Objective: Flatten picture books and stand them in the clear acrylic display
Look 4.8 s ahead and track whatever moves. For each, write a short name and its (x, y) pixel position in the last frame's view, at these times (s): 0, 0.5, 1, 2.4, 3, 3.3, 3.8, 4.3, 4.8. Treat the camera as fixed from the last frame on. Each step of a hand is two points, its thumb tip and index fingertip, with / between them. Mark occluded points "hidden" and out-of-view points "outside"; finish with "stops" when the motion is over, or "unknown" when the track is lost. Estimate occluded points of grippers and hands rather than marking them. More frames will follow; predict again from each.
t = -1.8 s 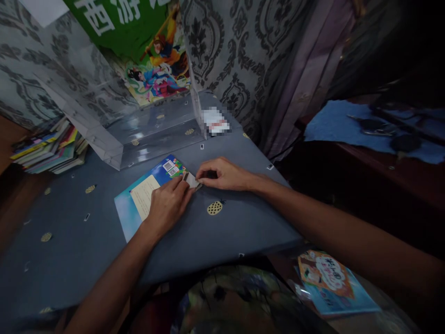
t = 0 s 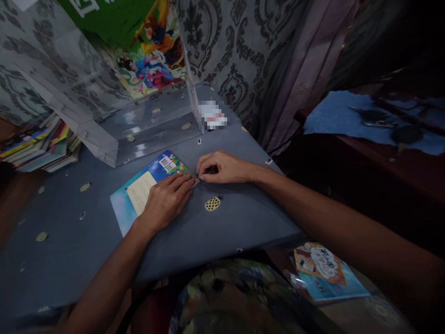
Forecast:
blue picture book with a cartoon carp cover: (150, 193) (150, 191) (151, 190) (152, 194) (149, 201) (160, 201) stops
left hand: (191, 189)/(197, 181) (191, 190)/(198, 181) (191, 190)/(198, 182) (158, 175)/(159, 168) (154, 177)/(151, 172) (149, 179)/(144, 178) (170, 176)/(176, 169) (178, 168)/(184, 159) (178, 168)/(184, 161)
right hand: (201, 177)/(203, 183) (201, 175)/(200, 181) (202, 174)/(195, 179) (196, 183)/(196, 187) (184, 207)/(181, 182) (178, 174)/(177, 160) (183, 168)/(173, 151) (183, 167)/(174, 145) (183, 167)/(172, 147)

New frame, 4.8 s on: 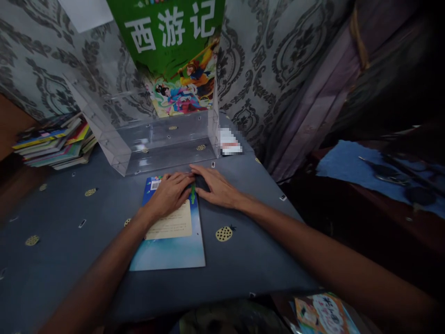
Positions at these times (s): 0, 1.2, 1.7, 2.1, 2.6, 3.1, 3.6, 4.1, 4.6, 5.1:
left hand: (190, 188)/(196, 182) (189, 227)/(201, 217) (194, 271)/(204, 231) (198, 263)/(204, 227) (164, 182)/(165, 181) (165, 181)/(166, 182) (185, 181)/(193, 172) (183, 183)/(194, 178) (183, 183)/(193, 177) (177, 191)/(182, 179)
right hand: (196, 188)/(187, 167) (189, 193)/(186, 177) (188, 195)/(186, 176) (189, 190)/(185, 173) (190, 190)/(185, 174) (190, 190)/(185, 171) (191, 191)/(186, 165) (192, 174)/(185, 159) (190, 177)/(182, 173) (184, 195)/(181, 176)

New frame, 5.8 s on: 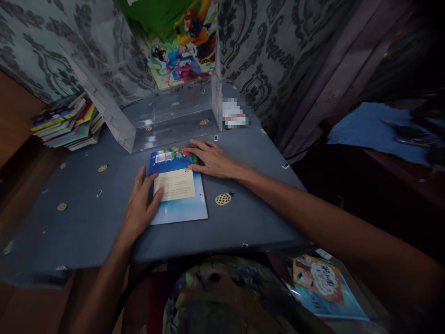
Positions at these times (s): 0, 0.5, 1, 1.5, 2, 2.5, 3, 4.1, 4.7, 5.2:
blue picture book with a cartoon carp cover: (175, 183) (176, 182) (176, 183) (177, 183) (191, 189) (197, 187) (183, 129) (181, 177) (183, 180) (185, 180)
left hand: (162, 188)/(158, 174) (178, 199)/(181, 186) (202, 222)/(211, 207) (157, 192)/(156, 180) (163, 199)/(162, 182) (172, 188)/(172, 181) (153, 134)/(154, 134) (160, 167)/(157, 168) (200, 161)/(200, 154) (196, 154)/(199, 144)
right hand: (187, 167)/(184, 150) (187, 166)/(183, 151) (186, 171)/(183, 151) (186, 171)/(183, 150) (188, 170)/(185, 152) (188, 161)/(184, 151) (203, 129)/(192, 142) (200, 187)/(202, 178) (200, 187)/(203, 176) (206, 185)/(205, 175)

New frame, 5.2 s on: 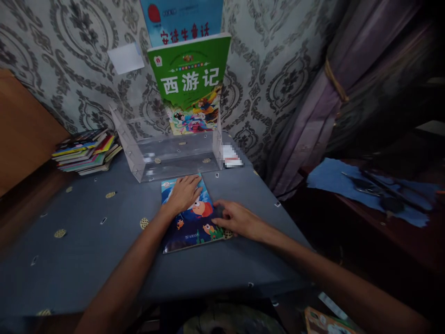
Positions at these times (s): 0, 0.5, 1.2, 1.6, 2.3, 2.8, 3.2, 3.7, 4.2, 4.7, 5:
left hand: (200, 188)/(202, 179) (199, 187)/(202, 180) (172, 180)/(172, 185) (172, 179)/(172, 183) (171, 178)/(173, 184) (172, 180)/(173, 186) stops
right hand: (211, 218)/(209, 208) (204, 180)/(199, 177) (206, 180)/(199, 177) (206, 180)/(199, 177) (207, 179)/(201, 179) (206, 179)/(200, 179) (203, 180)/(199, 178) (200, 184)/(199, 179) stops

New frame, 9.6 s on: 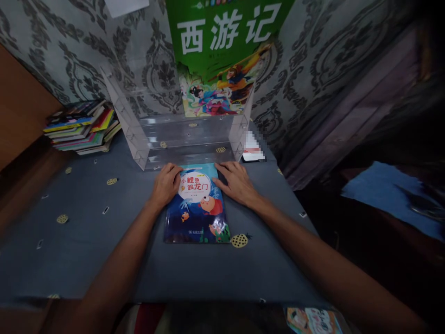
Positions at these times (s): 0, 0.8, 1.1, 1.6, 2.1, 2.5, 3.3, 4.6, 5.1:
left hand: (179, 173)/(184, 171) (178, 173)/(184, 171) (178, 173)/(184, 172) (178, 173)/(184, 172) (178, 174)/(184, 172) (177, 173)/(183, 172) (175, 175)/(177, 170) (168, 168)/(169, 160) (180, 194)/(174, 175)
right hand: (212, 178)/(213, 166) (212, 240)/(205, 191) (217, 252)/(205, 197) (219, 250)/(206, 199) (221, 248)/(208, 198) (220, 239)/(208, 198) (202, 185)/(206, 168) (225, 210)/(220, 210) (232, 209)/(226, 208)

